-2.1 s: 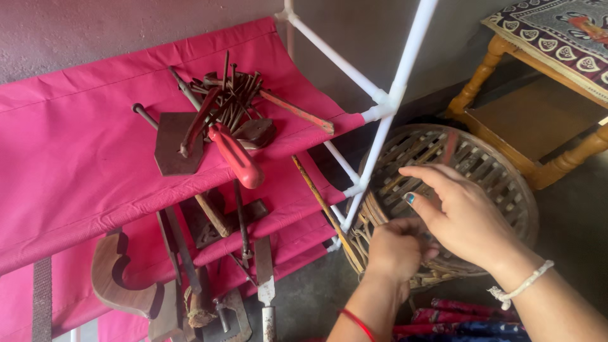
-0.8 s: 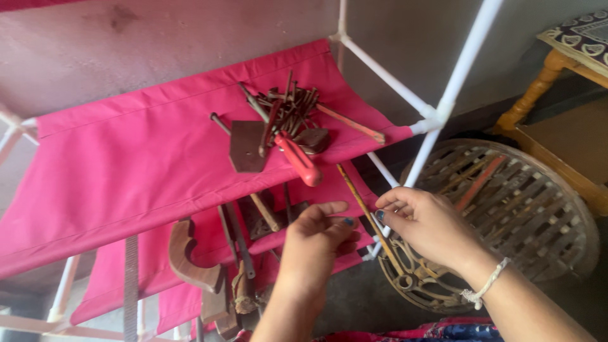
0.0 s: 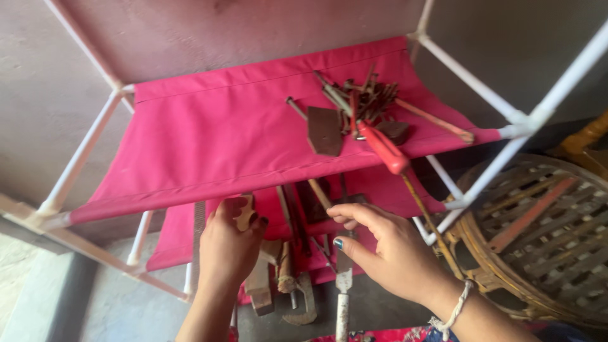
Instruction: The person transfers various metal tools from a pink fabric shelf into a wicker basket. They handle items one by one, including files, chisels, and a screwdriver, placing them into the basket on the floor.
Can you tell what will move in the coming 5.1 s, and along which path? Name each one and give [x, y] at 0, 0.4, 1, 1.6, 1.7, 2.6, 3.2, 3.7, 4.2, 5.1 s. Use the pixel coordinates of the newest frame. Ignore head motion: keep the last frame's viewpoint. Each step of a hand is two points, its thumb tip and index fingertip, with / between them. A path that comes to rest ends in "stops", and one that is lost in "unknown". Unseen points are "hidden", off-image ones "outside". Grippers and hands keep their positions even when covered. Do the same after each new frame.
hand saw with curved wooden handle: [245, 209] [251, 207] [263, 209] [262, 216] [272, 219] [378, 239] [450, 266] [488, 289] [517, 220] [563, 222]
left hand: [262, 221]/[239, 202] [273, 230]/[238, 210] [265, 225]/[235, 208] [254, 213]/[264, 217] [261, 219]/[274, 221] [366, 256]/[381, 266] [424, 295]/[428, 305] [468, 337]/[473, 329] [488, 274]/[479, 269] [560, 248]/[544, 263]
right hand: [343, 245]/[334, 211] [323, 254]/[313, 217] [329, 254]/[318, 219] [336, 247]/[328, 216] [335, 247]/[329, 215] [460, 283]/[429, 279] [483, 258]/[469, 264] [493, 292]/[480, 293] [540, 214]/[518, 211] outside

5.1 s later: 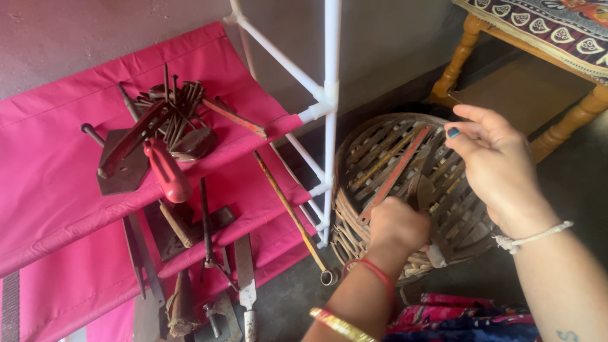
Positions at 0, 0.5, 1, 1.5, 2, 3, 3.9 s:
hand saw with curved wooden handle: [421, 185] [414, 194] [419, 209] stops
rasp with wooden handle: [10, 304] [10, 304] [10, 304] [10, 304] [10, 304] outside [91, 337]
left hand: [424, 211]/[416, 229] [414, 219]/[401, 209] [344, 235]/[339, 213] [125, 319]/[114, 295] outside [36, 319]/outside outside
right hand: [450, 136]/[454, 109] [454, 128]/[452, 113] [388, 147]/[390, 123] [285, 206]/[274, 182] [155, 290]/[140, 270] [164, 285]/[152, 264] [278, 216]/[267, 196]

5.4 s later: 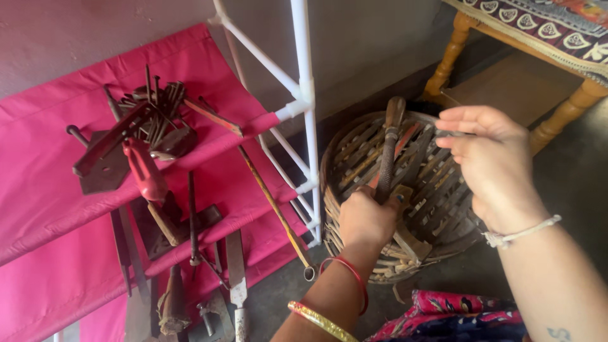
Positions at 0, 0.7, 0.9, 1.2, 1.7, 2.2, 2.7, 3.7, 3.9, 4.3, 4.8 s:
rasp with wooden handle: [389, 154] [396, 157] [399, 173] stops
flat metal file with bare tang: [120, 242] [120, 242] [120, 242] [120, 242] [120, 242] [120, 242] [133, 250] [102, 258] [102, 257] [100, 262] [158, 267]
left hand: [396, 198]/[378, 199] [369, 229]/[363, 206] [371, 227]/[369, 199] [332, 250]/[316, 212] [130, 321]/[116, 275] [129, 303]/[140, 299] [152, 281]/[168, 286] [108, 296]/[128, 300] [105, 297]/[127, 292] [137, 290]/[148, 291] [188, 339]/outside
right hand: [460, 145]/[446, 118] [425, 153]/[409, 124] [418, 153]/[402, 126] [392, 155]/[379, 132] [339, 179]/[327, 161] [258, 230]/[246, 215] [216, 244]/[207, 231] [200, 257]/[193, 245] [196, 260]/[186, 248] [191, 273]/[189, 258] [182, 252]/[183, 249]

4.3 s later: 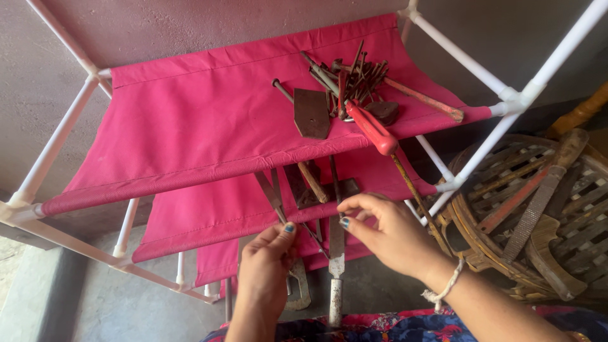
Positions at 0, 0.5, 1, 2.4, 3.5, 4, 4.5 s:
flat metal file with bare tang: [269, 193] [325, 209] [373, 226] [546, 193] [505, 172] [528, 180] [528, 180]
left hand: [288, 225]/[295, 229] [339, 275]/[342, 283] [374, 324]/[367, 335] [523, 268]/[518, 258] [462, 207]/[462, 206] [448, 266]/[446, 246] [373, 278]/[365, 250]
right hand: [345, 223]/[339, 212] [344, 203]/[333, 203] [367, 229]/[359, 227] [598, 182]/[602, 163] [576, 183]/[562, 161] [553, 180]/[545, 160] [459, 209]/[451, 187]

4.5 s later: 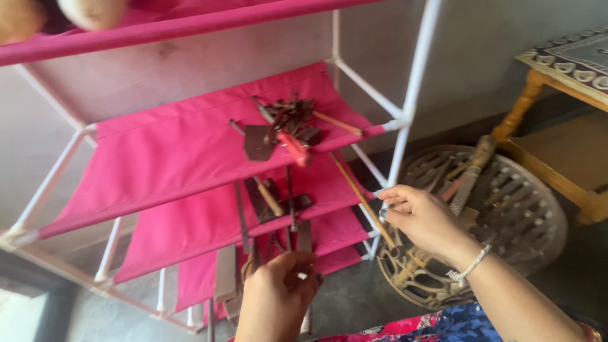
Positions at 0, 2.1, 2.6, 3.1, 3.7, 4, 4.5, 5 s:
long yellow auger bit: [361, 197] hidden [381, 278] [439, 252] [456, 189] [451, 185] [447, 181] [447, 181]
right hand: [388, 214]/[382, 197] [374, 268]/[369, 247] [396, 248]/[373, 246] [464, 203]/[453, 203] [497, 172]/[496, 161] [479, 168]/[479, 159] [441, 168]/[438, 159] [410, 197]/[405, 185]

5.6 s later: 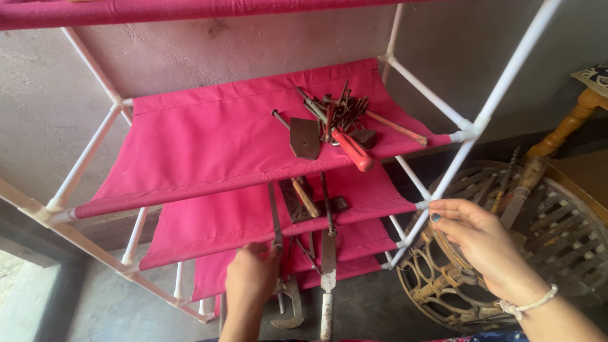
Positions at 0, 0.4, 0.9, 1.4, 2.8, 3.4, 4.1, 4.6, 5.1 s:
dark hacksaw blade: [275, 212] [283, 211] [279, 210] [282, 210] [323, 261] [459, 235] [486, 201] [485, 205] hidden
left hand: [278, 246]/[265, 250] [287, 240]/[290, 249] [288, 239]/[288, 247] [291, 243]/[293, 247] outside/[283, 341] [407, 317]/[405, 309] [461, 242]/[456, 239] [405, 280]/[401, 271] [316, 243]/[320, 249]
right hand: [438, 221]/[429, 209] [440, 221]/[429, 209] [440, 222]/[430, 211] [439, 223]/[430, 213] [420, 232]/[410, 218] [591, 182]/[599, 168] [582, 171]/[582, 161] [558, 174]/[558, 165] [449, 199]/[442, 193]

